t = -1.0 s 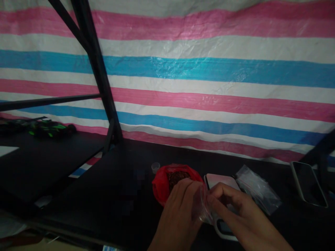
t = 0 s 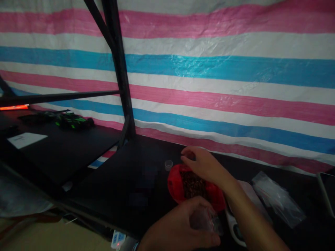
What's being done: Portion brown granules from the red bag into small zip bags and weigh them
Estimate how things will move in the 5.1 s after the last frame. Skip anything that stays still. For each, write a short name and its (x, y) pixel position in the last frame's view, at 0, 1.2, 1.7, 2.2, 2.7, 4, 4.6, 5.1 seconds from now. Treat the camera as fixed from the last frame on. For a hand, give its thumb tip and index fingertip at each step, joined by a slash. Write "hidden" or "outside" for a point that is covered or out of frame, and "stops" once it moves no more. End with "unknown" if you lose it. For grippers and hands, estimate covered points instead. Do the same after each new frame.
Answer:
small clear zip bag: (207, 221) (179, 208) (184, 196) (181, 184) (181, 185) (191, 183) (181, 179) (174, 177)
small clear plastic measuring cup: (169, 165) hidden (203, 178) (199, 183) (197, 183) (199, 170) (199, 172) (195, 181)
left hand: (224, 247)/(215, 218) (185, 215)/(187, 210) (192, 201)/(194, 196) (188, 182)/(189, 182) (187, 185)/(189, 182) (193, 184)/(191, 171) (192, 178)/(187, 174) (186, 172)/(182, 175)
right hand: (184, 159)/(180, 157) (210, 188)/(192, 177) (203, 183)/(197, 172) (198, 181)/(195, 178) (196, 182)/(194, 178) (201, 176)/(200, 165) (200, 175)/(199, 169) (193, 181)/(190, 181)

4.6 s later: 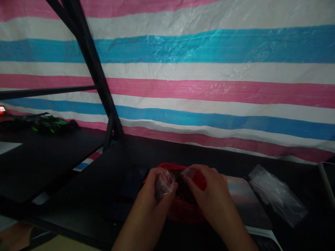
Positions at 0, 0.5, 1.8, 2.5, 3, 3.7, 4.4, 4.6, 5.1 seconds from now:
small clear zip bag: (165, 184) (159, 182) (165, 183) (162, 181) (170, 185) (152, 182) (170, 185) (171, 186) (157, 189)
small clear plastic measuring cup: (188, 174) (185, 183) (187, 177) (181, 179) (177, 172) (178, 179) (177, 176) (176, 172) (188, 185)
left hand: (177, 183)/(173, 178) (171, 175)/(169, 178) (175, 178)/(171, 177) (173, 176)/(170, 176) (179, 183)/(175, 173) (160, 170)/(159, 175) (178, 182)/(177, 175) (177, 183)/(177, 173) (169, 180)/(166, 184)
right hand: (189, 176)/(188, 169) (183, 183)/(180, 182) (187, 179)/(185, 175) (187, 174)/(183, 178) (182, 183)/(179, 172) (180, 179)/(178, 177) (185, 177)/(182, 171) (182, 182)/(177, 173) (191, 189)/(186, 187)

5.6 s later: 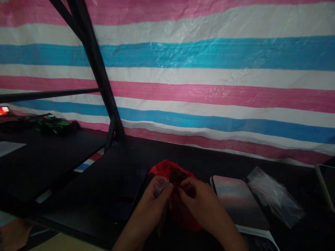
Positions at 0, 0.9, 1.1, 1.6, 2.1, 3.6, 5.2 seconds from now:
small clear zip bag: (160, 188) (174, 187) (174, 186) (173, 183) (179, 183) (181, 200) (208, 191)
small clear plastic measuring cup: (182, 188) (180, 173) (181, 171) (188, 180) hidden hidden hidden
left hand: (174, 182)/(170, 186) (184, 183)/(177, 174) (185, 180)/(177, 173) (182, 181)/(173, 171) (187, 188)/(178, 168) (175, 181)/(172, 177) (200, 180)/(198, 181)
right hand: (181, 188)/(177, 191) (185, 184)/(181, 173) (187, 183)/(183, 171) (188, 182)/(185, 179) (186, 181)/(180, 182) (184, 179)/(182, 178) (215, 175)/(212, 183)

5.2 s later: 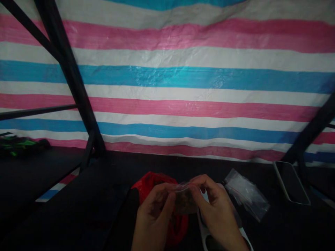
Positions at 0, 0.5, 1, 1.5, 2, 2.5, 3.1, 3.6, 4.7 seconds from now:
small clear zip bag: (184, 199) (181, 200) (178, 201) (177, 204) (176, 206) (176, 204) (174, 202) (174, 203) (216, 198)

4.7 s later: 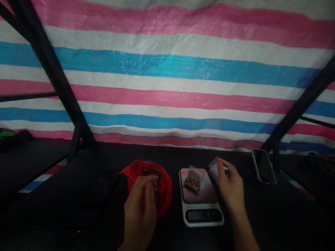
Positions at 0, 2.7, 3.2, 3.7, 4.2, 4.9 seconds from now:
small clear zip bag: (193, 181) (175, 189) (164, 202) stops
left hand: (152, 185)/(159, 183) (157, 197)/(159, 186) (164, 187)/(162, 194) (164, 189)/(159, 195) (166, 205)/(159, 194) (159, 182)/(173, 193)
right hand: (218, 163)/(215, 160) (180, 173)/(177, 180) (163, 183)/(159, 185) (167, 183)/(162, 189) (162, 179)/(157, 181) (158, 178)/(157, 177)

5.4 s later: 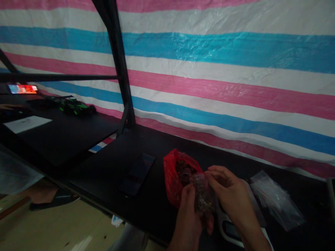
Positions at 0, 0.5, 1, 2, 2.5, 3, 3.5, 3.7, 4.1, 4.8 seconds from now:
small clear zip bag: (203, 195) (201, 199) (205, 192) (241, 196) (239, 196) (237, 203) (185, 201) (175, 198) (172, 188) (171, 188)
small clear plastic measuring cup: (186, 174) (186, 174) (186, 174) (186, 174) (186, 174) (186, 174) (187, 173) (186, 174) (182, 170) (178, 176)
left hand: (196, 183)/(200, 189) (196, 193)/(192, 189) (206, 196)/(202, 181) unknown
right hand: (201, 172)/(205, 172) (197, 176)/(199, 175) (217, 178)/(214, 170) (258, 182)/(247, 182) (251, 181)/(242, 180) (240, 184)/(238, 194) (191, 175)/(188, 171) (188, 174)/(186, 170) (185, 172)/(187, 170) (180, 183)/(181, 181)

